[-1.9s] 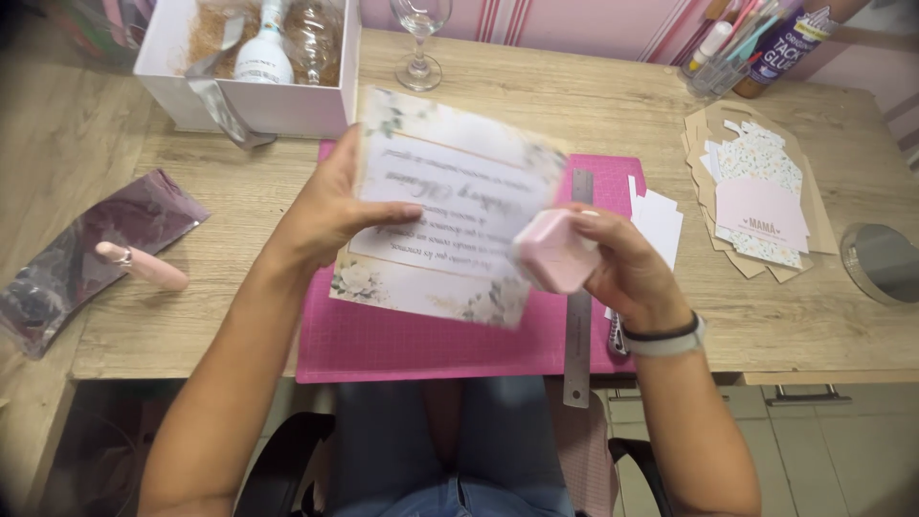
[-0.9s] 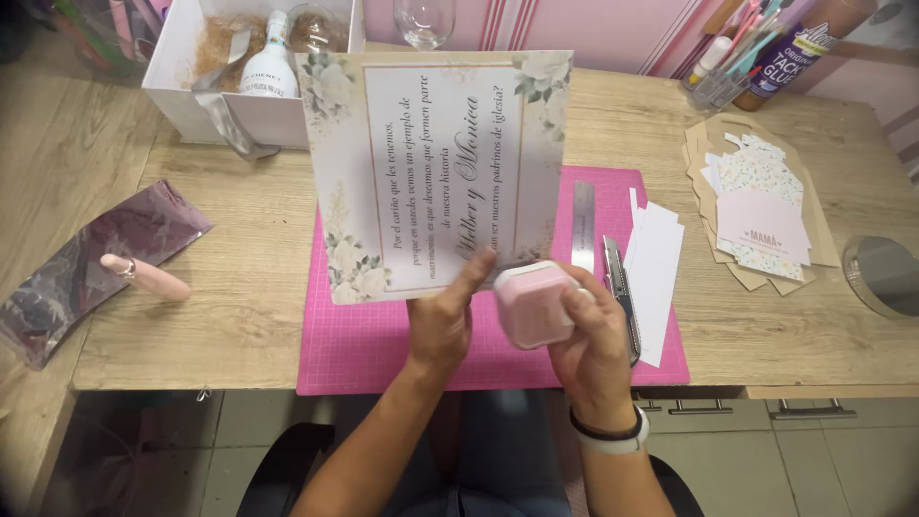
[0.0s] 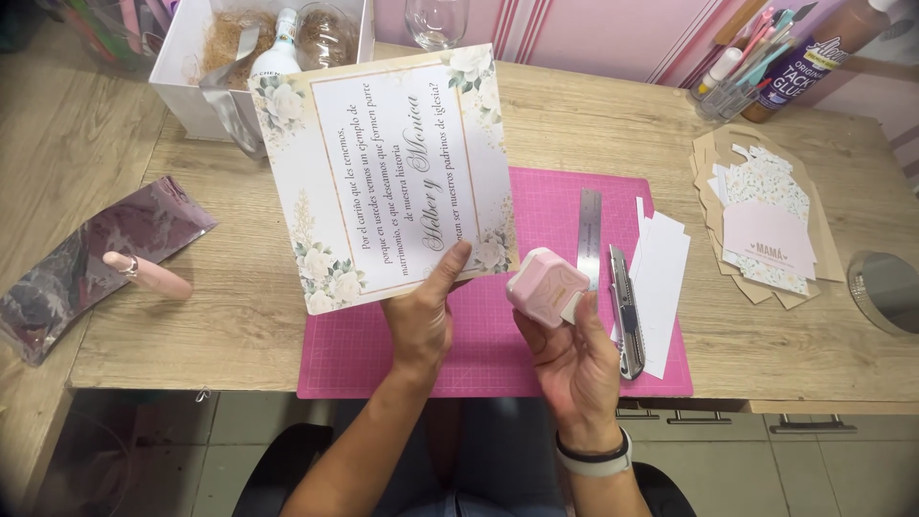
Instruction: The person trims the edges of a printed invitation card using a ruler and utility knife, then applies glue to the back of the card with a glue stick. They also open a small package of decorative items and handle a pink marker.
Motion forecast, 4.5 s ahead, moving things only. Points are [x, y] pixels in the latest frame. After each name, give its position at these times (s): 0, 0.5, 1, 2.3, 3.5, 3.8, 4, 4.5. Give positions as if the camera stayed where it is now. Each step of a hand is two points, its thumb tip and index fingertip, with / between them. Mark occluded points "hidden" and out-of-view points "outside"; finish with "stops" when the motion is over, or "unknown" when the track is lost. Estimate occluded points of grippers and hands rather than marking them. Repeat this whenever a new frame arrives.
floral invitation card: [386, 181] [391, 187] [397, 191] [474, 213] [403, 188] [416, 191] stops
pink corner punch: [549, 287] [548, 288] [534, 290] [619, 289] [552, 302] stops
left hand: [468, 247]/[395, 203] [472, 252]/[414, 211] [499, 260]/[449, 220] [439, 310]/[444, 278] [495, 267]/[464, 227] [511, 275]/[483, 242] [515, 279]/[492, 251] [515, 277]/[496, 248]
right hand: [591, 295]/[554, 264] [589, 295]/[554, 266] [572, 298]/[534, 266] [661, 273]/[612, 249] [580, 316]/[564, 283] [570, 324]/[560, 284] [577, 320]/[565, 289] [567, 321]/[563, 296]

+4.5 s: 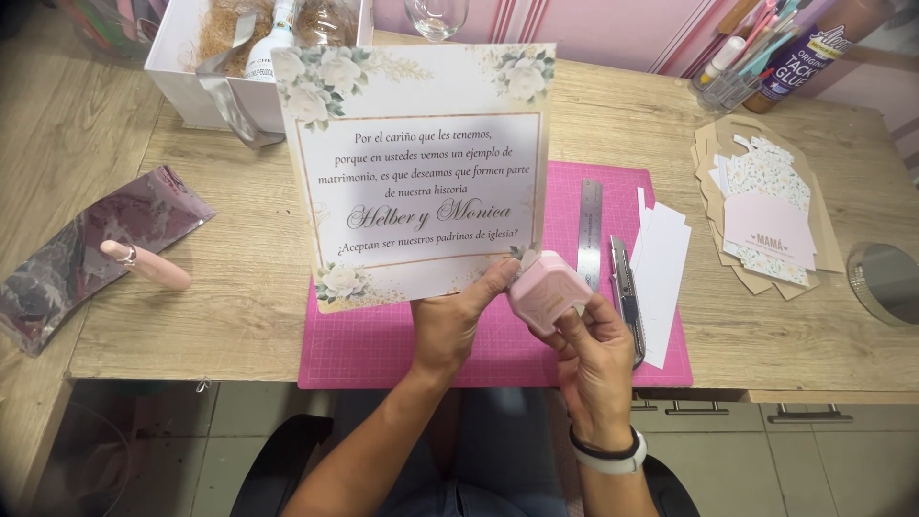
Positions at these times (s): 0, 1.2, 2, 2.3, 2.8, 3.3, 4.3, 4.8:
floral invitation card: [419, 181] [445, 197] [423, 192] [431, 214] [436, 214] [439, 211] [394, 218] [394, 218]
pink corner punch: [550, 293] [527, 278] [562, 284] [559, 281] [560, 282] [558, 281] [693, 302] [700, 283]
left hand: [516, 265]/[496, 236] [489, 282]/[485, 245] [510, 264]/[458, 210] [516, 271]/[469, 219] [521, 271]/[490, 233] [520, 265]/[482, 227] [520, 380]/[526, 298] [519, 492]/[544, 475]
right hand: [568, 311]/[564, 286] [574, 278]/[557, 253] [591, 288]/[573, 263] [587, 287]/[572, 265] [590, 287]/[577, 268] [585, 289]/[575, 271] [729, 278]/[696, 263] [727, 257]/[706, 247]

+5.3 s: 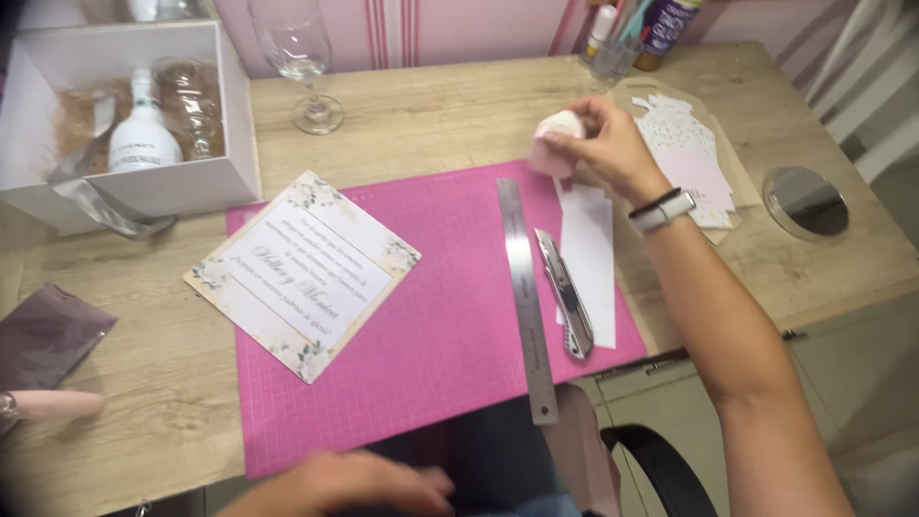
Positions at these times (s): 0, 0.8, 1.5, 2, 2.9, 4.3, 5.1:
floral invitation card: [303, 273] [303, 273] [303, 273] [303, 273] [315, 274] [397, 322] [394, 321]
pink corner punch: [557, 145] [177, 318] outside outside hidden hidden hidden
pink glue pen: [46, 406] [46, 406] [46, 406] [46, 406] [500, 307] [535, 241] [502, 250]
right hand: [548, 142]/[558, 115] [257, 342]/[214, 260] [522, 354]/[493, 293] [456, 384]/[425, 331] [506, 299]/[511, 261] [561, 217]/[526, 240] [523, 215]/[509, 259]

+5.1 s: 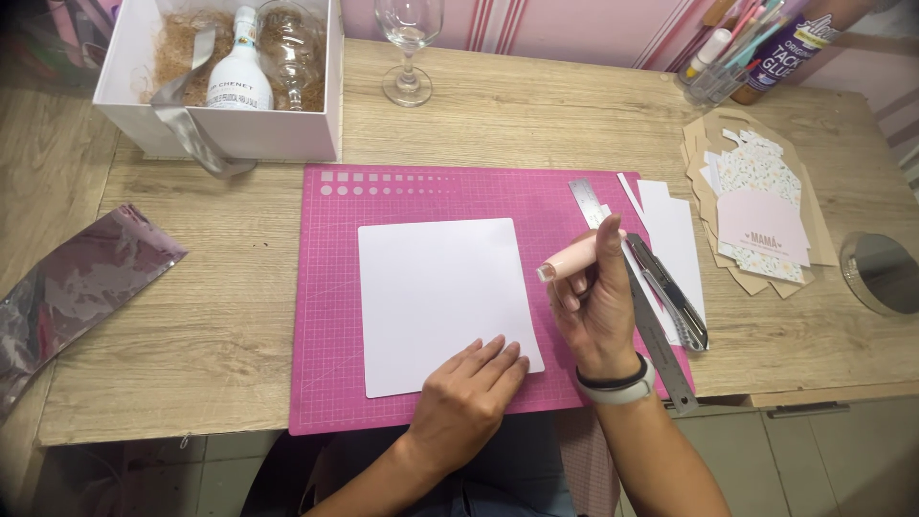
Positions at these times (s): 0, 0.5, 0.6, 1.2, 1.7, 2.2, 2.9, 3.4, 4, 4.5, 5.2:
pink glue pen: [577, 256] [516, 218] [504, 203] [420, 211] [433, 213] [513, 210] [570, 187] [481, 327] [448, 365] [549, 358] [667, 286]
left hand: [515, 369]/[524, 361] [412, 345]/[413, 309] [378, 344]/[375, 279] [375, 355]/[375, 283] [375, 356]/[376, 283] [377, 357]/[375, 287] [381, 357]/[377, 288] [371, 360]/[378, 284] [373, 371]/[378, 285] [371, 368]/[377, 282] [372, 365]/[382, 273]
right hand: [614, 225]/[587, 267] [513, 212]/[477, 206] [474, 208]/[456, 199] [366, 232]/[367, 216] [381, 231]/[382, 218] [471, 226]/[469, 211] [540, 189]/[533, 190] [431, 347]/[429, 330] [385, 401]/[392, 378] [510, 379]/[504, 360] [650, 280]/[634, 276]

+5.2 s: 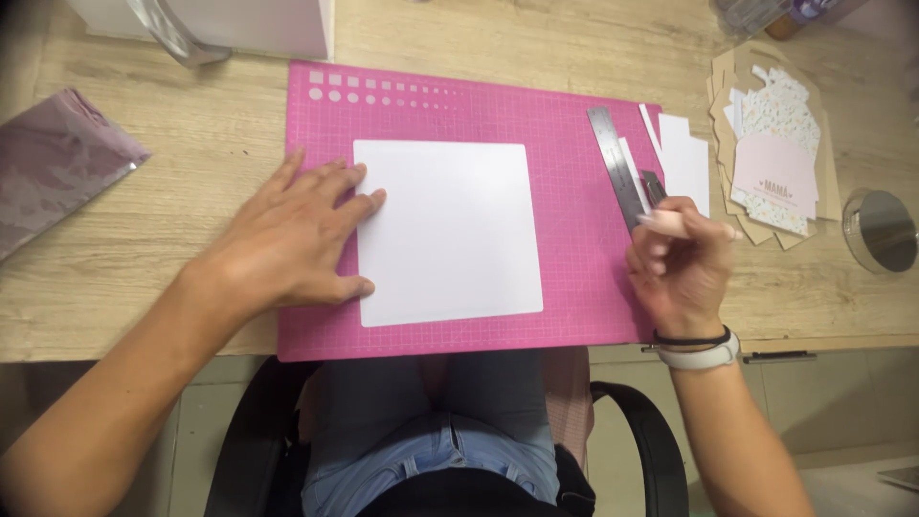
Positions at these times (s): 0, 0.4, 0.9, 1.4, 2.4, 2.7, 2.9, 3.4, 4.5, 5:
floral invitation card: [447, 231] [447, 231] [447, 231] [447, 231] [447, 231] [447, 239] [450, 236] [461, 208] [474, 188] [474, 188]
pink glue pen: [684, 227] [548, 171] [533, 181] [551, 286] [596, 261] [540, 308] [545, 302] [564, 252] [409, 200] [397, 211]
left hand: [369, 293]/[381, 195] [448, 270]/[477, 222] [446, 277]/[482, 222] [447, 280]/[485, 218] [373, 206]/[379, 104] [385, 212]/[385, 138] [397, 204]/[387, 163] [376, 222]/[383, 128] [383, 271]/[410, 130] [387, 259]/[409, 127]
right hand: [675, 217]/[659, 211] [515, 168]/[531, 144] [509, 174]/[518, 161] [530, 283]/[539, 265] [566, 276]/[581, 227] [487, 325]/[533, 293] [498, 310]/[537, 291] [532, 260]/[552, 230] [379, 203]/[382, 175] [365, 218]/[368, 191]

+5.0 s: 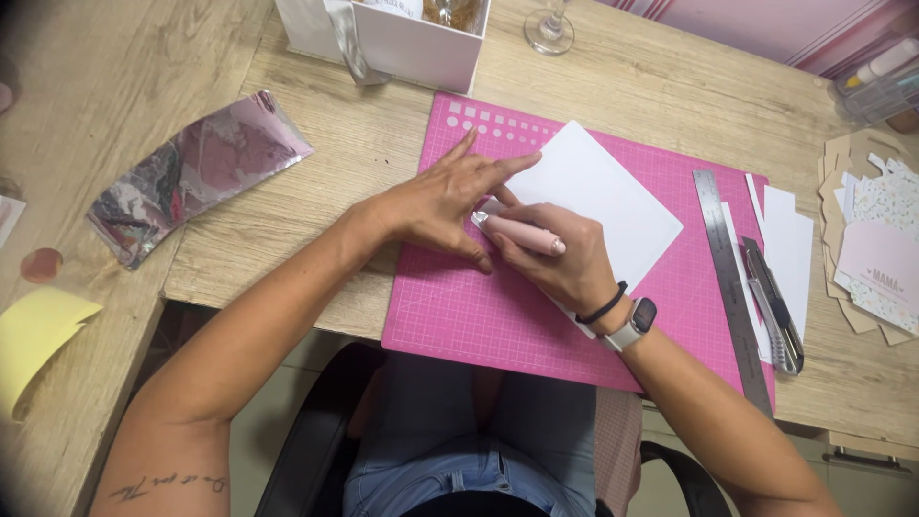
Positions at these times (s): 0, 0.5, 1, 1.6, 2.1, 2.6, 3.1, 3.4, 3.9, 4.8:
pink glue pen: [520, 233] [560, 276] [622, 330] [595, 275] [642, 277] [629, 242] [607, 255] stops
small green tape scrap: hidden hidden [537, 272] hidden hidden hidden hidden [101, 324] [212, 277] [193, 274]
left hand: [489, 276]/[537, 161] [494, 283]/[566, 188] [499, 281]/[562, 201] [536, 253]/[535, 242] [305, 167]/[337, 129] [360, 151]/[356, 146] [236, 291]/[233, 278] [102, 351]/[100, 331] [209, 275]/[204, 278] [142, 308]/[181, 239]
right hand: [491, 233]/[498, 211] [529, 274]/[535, 264] [591, 332]/[593, 315] [574, 281]/[578, 240] [638, 270]/[596, 260] [636, 242]/[637, 241] [621, 256]/[616, 255] [609, 254]/[606, 252] stops

